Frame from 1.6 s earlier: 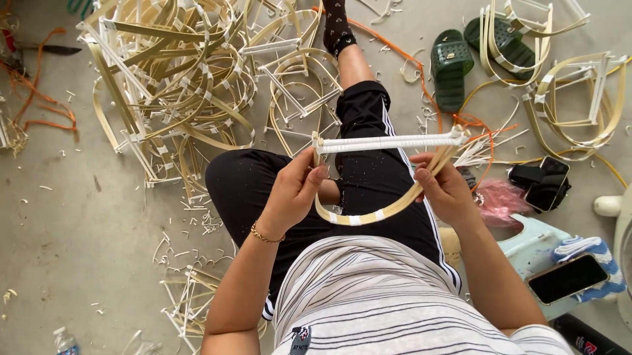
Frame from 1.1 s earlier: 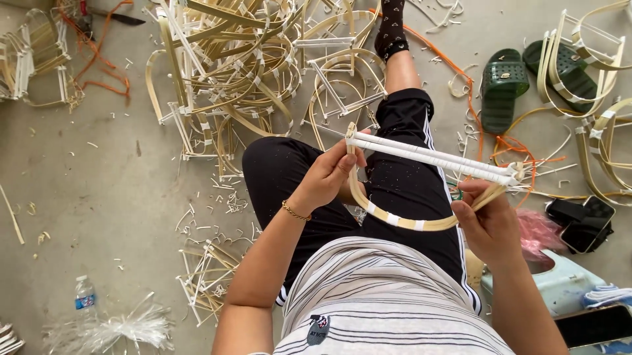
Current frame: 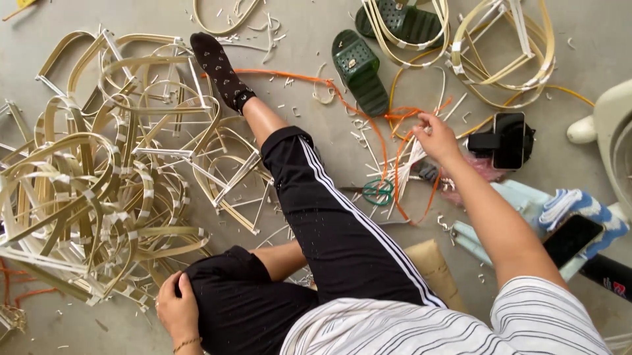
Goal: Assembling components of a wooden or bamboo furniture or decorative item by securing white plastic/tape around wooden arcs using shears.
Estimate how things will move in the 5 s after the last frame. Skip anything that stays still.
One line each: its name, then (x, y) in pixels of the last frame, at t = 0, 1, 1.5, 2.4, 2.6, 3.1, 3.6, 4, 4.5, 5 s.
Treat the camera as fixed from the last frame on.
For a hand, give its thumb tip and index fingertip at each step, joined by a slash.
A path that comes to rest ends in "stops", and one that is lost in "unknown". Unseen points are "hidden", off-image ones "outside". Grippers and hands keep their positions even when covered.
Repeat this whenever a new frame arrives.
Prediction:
bamboo arc with white crossbars: (499, 64) (499, 64) (499, 64) (499, 64) (499, 64) (497, 61) (411, 59) (366, 130) (242, 284) (241, 247)
bamboo arc with white crossbars: (504, 44) (504, 44) (504, 44) (455, 23) (365, 70) (377, 103) stops
bamboo arc with white crossbars: (509, 39) (509, 39) (509, 39) (467, 28) (414, 80) (337, 91) stops
bamboo arc with white crossbars: (407, 30) (421, 13) (348, 127) stops
bamboo arc with white crossbars: (407, 20) outside (361, 60) stops
left hand: (183, 276)/(180, 273) (189, 277)/(182, 274) (192, 272)/(187, 271) (190, 279)/(186, 278) (189, 274)/(185, 274) (189, 261)/(185, 261) (183, 255)/(179, 254) (186, 255)/(178, 253) (228, 282)/(234, 257) (256, 266)/(273, 256)
right hand: (414, 129)/(421, 115) (400, 77)/(403, 49) (422, 72)/(458, 34) (424, 99)/(438, 72) (390, 124)/(394, 96) (446, 96)/(459, 92) (420, 96)/(429, 87) (397, 136)/(408, 144) (330, 338)/(306, 288) (318, 292)/(315, 281)

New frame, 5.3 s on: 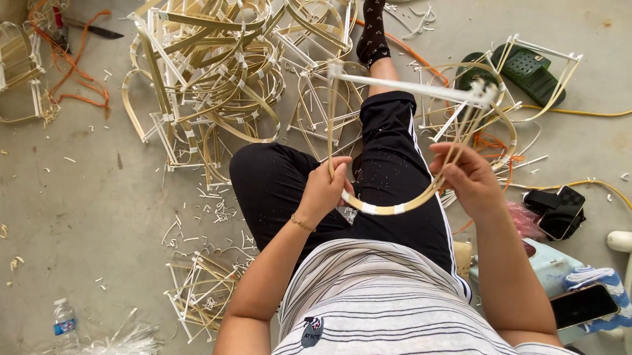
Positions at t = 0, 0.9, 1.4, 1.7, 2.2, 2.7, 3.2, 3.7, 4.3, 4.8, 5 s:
bamboo arc with white crossbars: (405, 138) (389, 185) (383, 178) (302, 177) (335, 177) (322, 183) (339, 211) (340, 237) (346, 249) (334, 249) (337, 251)
red-handled pruning shears: hidden hidden hidden hidden hidden hidden (437, 190) (450, 178) (415, 191) (428, 181) (423, 189)
left hand: (343, 165)/(351, 161) (336, 154)/(339, 143) (331, 139)/(340, 126) (309, 123)/(318, 118) (334, 145)/(341, 157) (326, 146)/(335, 155) (354, 160)/(361, 166) (368, 175)/(379, 166) (372, 184)/(382, 175) (371, 182)/(381, 175) (374, 185)/(385, 181)
right hand: (444, 170)/(434, 152) (447, 209)/(440, 210) (433, 218)/(434, 214) (468, 185)/(468, 170) (411, 221)/(409, 216) (417, 220)/(413, 214) (439, 203)/(440, 180) (437, 227)/(429, 211) (422, 231)/(419, 208) (425, 235)/(414, 192) (422, 242)/(409, 192)

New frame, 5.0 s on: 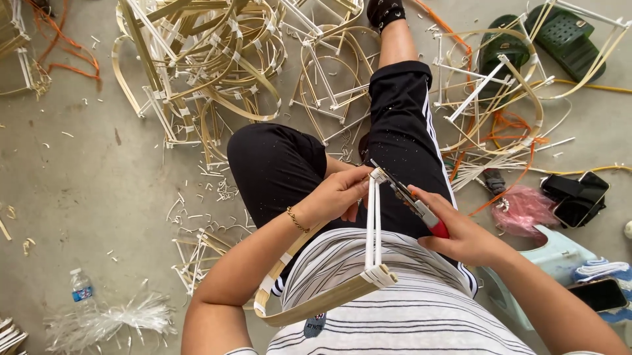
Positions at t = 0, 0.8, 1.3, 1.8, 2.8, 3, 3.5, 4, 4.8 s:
bamboo arc with white crossbars: (328, 251) (329, 247) (315, 231) outside hidden hidden hidden hidden hidden
bamboo arc with white crossbars: (496, 105) (496, 105) (496, 105) (496, 105) (577, 100) (509, 129) (483, 115) (450, 120) (417, 170)
red-handled pruning shears: (413, 202) (405, 200) (415, 177) (379, 134) stops
left hand: (369, 181)/(383, 176) (370, 185)/(383, 187) (361, 171)/(372, 169) (249, 111)/(235, 107) (334, 121)/(327, 104) (415, 135)/(416, 107) (382, 133)/(389, 111) (363, 153)/(366, 135) (339, 153)/(336, 104)
right hand: (421, 243)/(410, 187) (411, 233)/(406, 196) (411, 206)/(413, 191) (433, 194)/(427, 173) (608, 146)/(627, 144) (605, 201)/(631, 194) (560, 183)/(618, 143) (520, 148)/(529, 109) (491, 187)/(505, 144)

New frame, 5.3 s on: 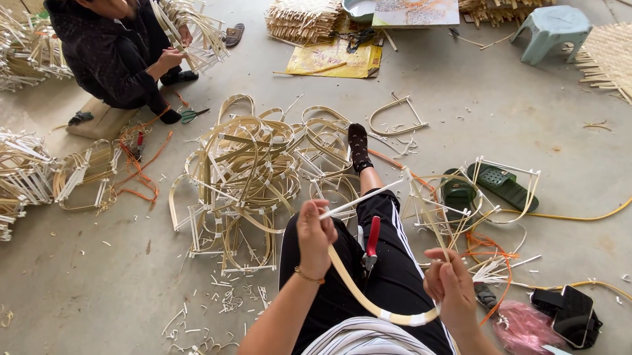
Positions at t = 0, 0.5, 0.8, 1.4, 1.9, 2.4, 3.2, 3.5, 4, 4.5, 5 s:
bamboo arc with white crossbars: (385, 251) (282, 215) (215, 158) hidden hidden hidden hidden hidden hidden hidden hidden
bamboo arc with white crossbars: (439, 212) (439, 212) (439, 212) (439, 212) (420, 216) (408, 201) (384, 239) (388, 248) (394, 257) (319, 219) (251, 174)
left hand: (309, 204)/(326, 207) (226, 193)/(240, 190) (262, 216)/(254, 207) (297, 214)/(294, 207) (297, 214)/(294, 210) (363, 206)/(354, 185) (329, 224)/(331, 219) (332, 249)/(329, 233) (343, 269)/(337, 250) (283, 231)/(284, 225) (310, 223)/(293, 208)
right hand: (441, 264)/(424, 251) (420, 249)/(418, 232) (425, 244)/(425, 235) (430, 248)/(455, 240) (430, 238)/(435, 234) (446, 260)/(445, 252) (435, 260)/(425, 262) (456, 240)/(435, 253) (455, 240)/(428, 248) (427, 243)/(414, 233) (373, 258)/(360, 238)

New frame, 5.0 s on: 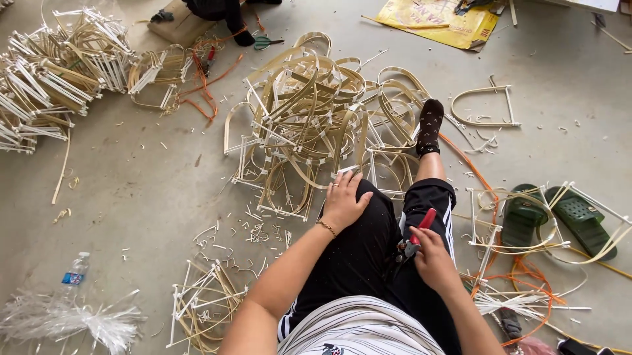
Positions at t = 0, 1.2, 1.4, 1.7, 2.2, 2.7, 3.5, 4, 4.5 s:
bamboo arc with white crossbars: (506, 219) (506, 219) (506, 219) (506, 219) (506, 219) (505, 219) (506, 210) (487, 222) (460, 222)
red-handled pruning shears: (413, 242) (494, 296) hidden hidden hidden hidden (491, 321) (491, 321) hidden
left hand: (369, 194)/(357, 173) (350, 189)/(341, 175) (345, 188)/(337, 175) (345, 190)/(337, 177) (352, 191)/(343, 178) (351, 191)/(342, 178) (347, 187)/(340, 175) (413, 226)/(411, 211) (402, 214)/(405, 213)
right hand: (418, 253)/(414, 229) (502, 306)/(508, 306) (471, 327)/(470, 328) (467, 302)/(471, 300) (454, 246)/(459, 241) (455, 254)/(465, 248) (518, 233)/(532, 236) (539, 257)/(544, 252) (483, 267)/(487, 256)

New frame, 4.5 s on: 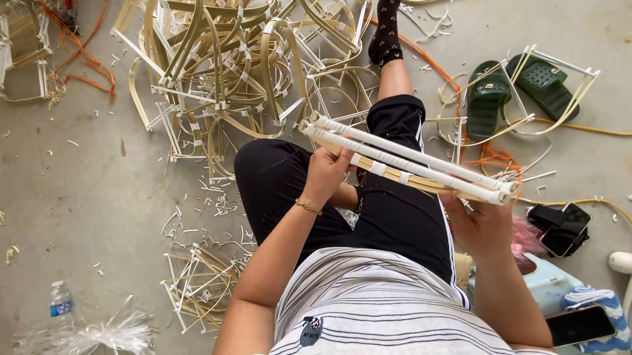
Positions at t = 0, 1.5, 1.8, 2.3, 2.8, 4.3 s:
bamboo arc with white crossbars: (407, 163) (385, 179) (380, 180) (362, 183) (331, 184) (304, 132)
red-handled pruning shears: hidden hidden hidden hidden (442, 226) (409, 151)
left hand: (352, 148)/(356, 142) (325, 136)/(321, 117) (320, 134)/(321, 115) (321, 106)/(322, 108) (331, 139)/(339, 149) (334, 125)/(342, 132)
right hand: (443, 194)/(446, 179) (424, 203)/(426, 171) (420, 208)/(423, 175) (445, 221)/(438, 197) (455, 235)/(463, 227) (424, 163)/(428, 159)

